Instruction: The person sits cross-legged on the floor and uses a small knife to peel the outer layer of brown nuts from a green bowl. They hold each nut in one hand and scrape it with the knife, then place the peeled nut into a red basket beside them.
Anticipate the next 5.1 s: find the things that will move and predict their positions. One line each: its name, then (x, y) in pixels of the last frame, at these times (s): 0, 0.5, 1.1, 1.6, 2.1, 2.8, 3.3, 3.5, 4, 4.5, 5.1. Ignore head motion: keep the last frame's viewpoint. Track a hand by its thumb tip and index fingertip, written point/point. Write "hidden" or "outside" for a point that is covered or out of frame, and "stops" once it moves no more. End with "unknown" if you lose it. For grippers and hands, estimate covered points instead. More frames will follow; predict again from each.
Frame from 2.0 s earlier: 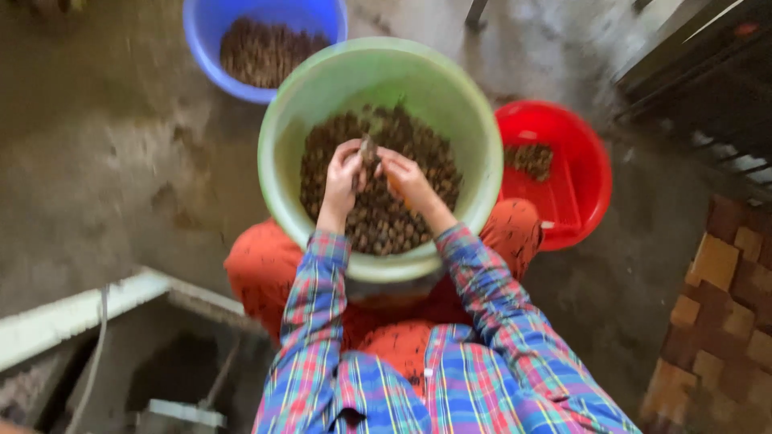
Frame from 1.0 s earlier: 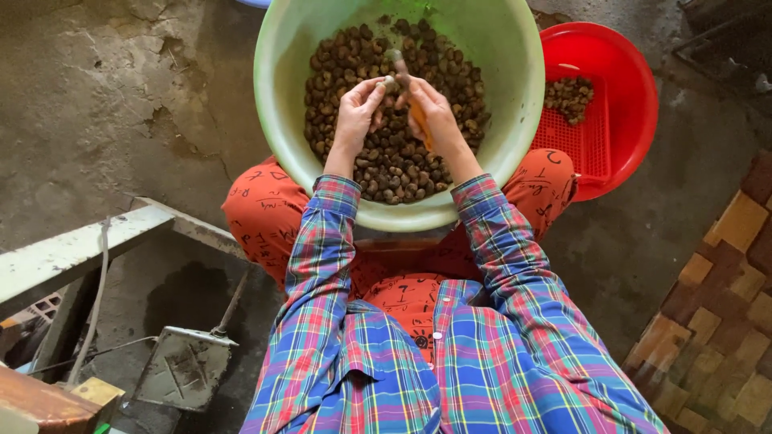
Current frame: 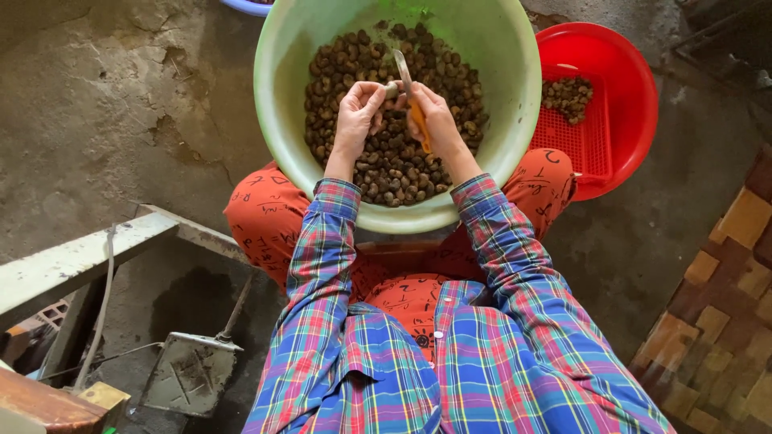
small knife with orange handle: (414, 104) (404, 110) (395, 104) (473, 106) (584, 93) (390, 108) (399, 107) (393, 109) (392, 114) (401, 119) (404, 122)
left hand: (380, 91)/(380, 91) (381, 94)/(381, 87) (417, 89)/(413, 85) (309, 51)/(302, 39) (354, 109)/(354, 105) (372, 97)/(372, 75) (370, 94)/(371, 77) (360, 86)/(362, 72) (371, 93)/(373, 80) (381, 103)/(379, 84) (383, 98)/(373, 88)
right hand: (415, 89)/(397, 80) (402, 94)/(389, 82) (403, 88)/(381, 88) (507, 55)/(494, 43) (591, 51)/(597, 33) (387, 101)/(380, 78) (400, 92)/(386, 80) (390, 101)/(376, 87) (391, 100)/(384, 84) (397, 104)/(387, 93) (402, 100)/(395, 85)

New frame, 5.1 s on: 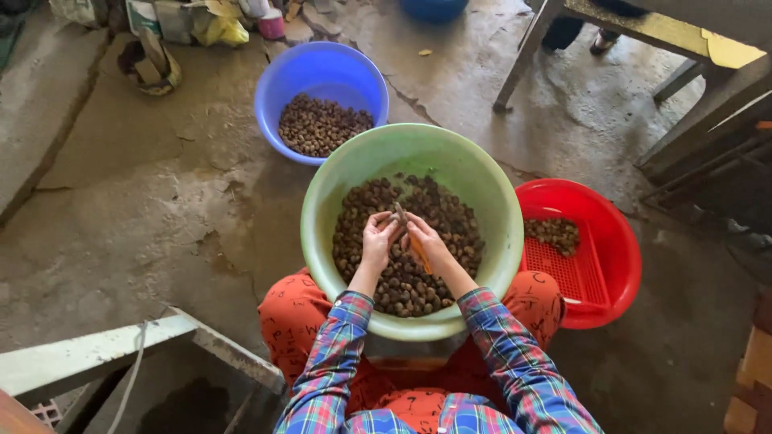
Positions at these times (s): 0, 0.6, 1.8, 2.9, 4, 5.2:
right hand: (411, 222)/(406, 211) (413, 221)/(404, 212) (408, 227)/(404, 215) (409, 217)/(402, 203) (397, 229)/(392, 217) (402, 239)/(394, 216)

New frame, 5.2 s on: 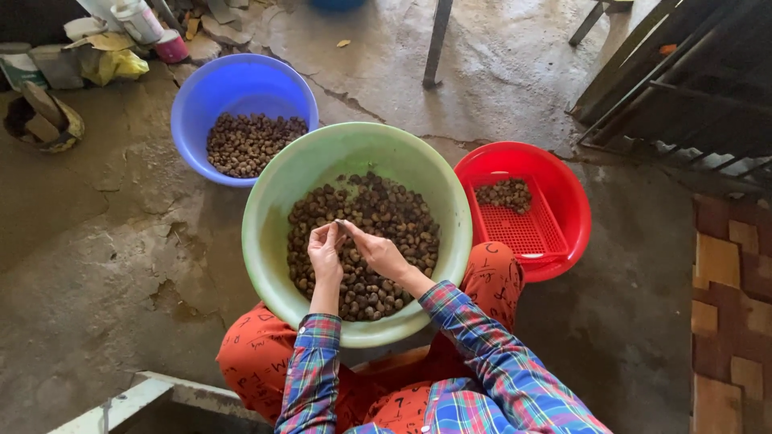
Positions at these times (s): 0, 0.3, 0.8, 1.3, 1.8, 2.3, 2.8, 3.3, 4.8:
brown nut: (338, 225) (338, 227) (339, 224) (342, 224) (340, 225) (341, 225) (345, 225) (344, 224) (341, 210)
left hand: (334, 223)/(330, 226) (335, 224)/(331, 227) (335, 226)/(332, 220) (333, 227)/(334, 217) (333, 227)/(334, 220) (339, 230)/(334, 221) (337, 229)/(334, 221) (338, 227)/(335, 220) (338, 215)/(330, 205)

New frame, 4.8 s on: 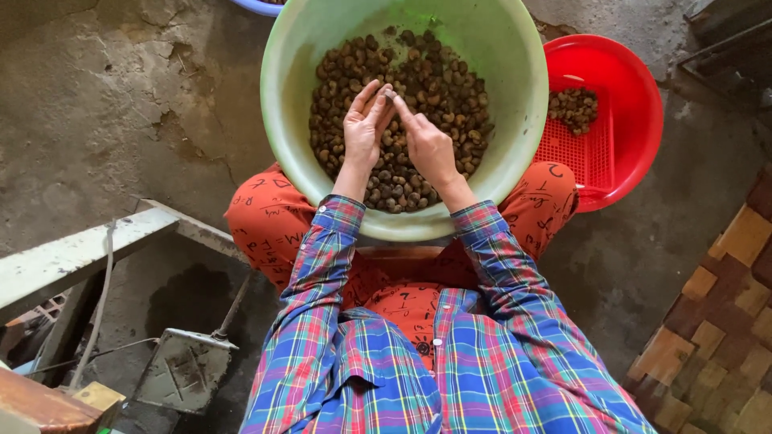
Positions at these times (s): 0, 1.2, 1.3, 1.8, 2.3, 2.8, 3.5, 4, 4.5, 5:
small knife with orange handle: (413, 124) (416, 131) (420, 133) (422, 139) (421, 142) (424, 140) (430, 138) (433, 133) (431, 128) (424, 145)
brown nut: (387, 92) (383, 98) (385, 103) (389, 109) (390, 109) (390, 110) (394, 110) (398, 108) (392, 123) (397, 127)
left hand: (383, 98)/(374, 81) (377, 97)/(377, 85) (375, 104)/(377, 93) (381, 113)/(381, 100) (383, 115)/(383, 101) (388, 117)/(380, 98) (386, 116)/(381, 98) (387, 116)/(385, 99) (388, 118)/(388, 109) (381, 107)/(403, 111)
right hand: (410, 126)/(393, 97) (412, 129)/(395, 104) (412, 131)/(400, 103) (417, 136)/(404, 109) (417, 140)/(407, 112) (418, 141)/(410, 113) (422, 137)/(413, 109) (425, 131)/(425, 114) (424, 132)/(425, 121) (404, 143)/(404, 125)

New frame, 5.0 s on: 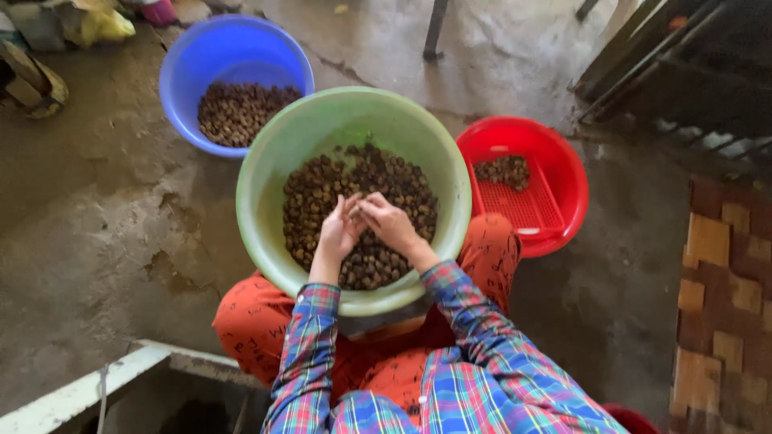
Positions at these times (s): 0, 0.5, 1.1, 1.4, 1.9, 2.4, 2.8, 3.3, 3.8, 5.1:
small knife with orange handle: (379, 216) (413, 183) (394, 176) (365, 182) (367, 213) stops
left hand: (339, 195)/(358, 194) (333, 197)/(332, 208) (341, 218)/(339, 212) (349, 217)/(350, 207) (336, 197)/(343, 190) (341, 198)/(341, 193) (341, 197)/(339, 193) (341, 198)/(340, 191) stops
right hand: (362, 218)/(358, 203) (402, 182)/(398, 179) (382, 184)/(382, 169) (362, 187)/(356, 172) (364, 218)/(346, 201) (369, 213)/(357, 191) stops

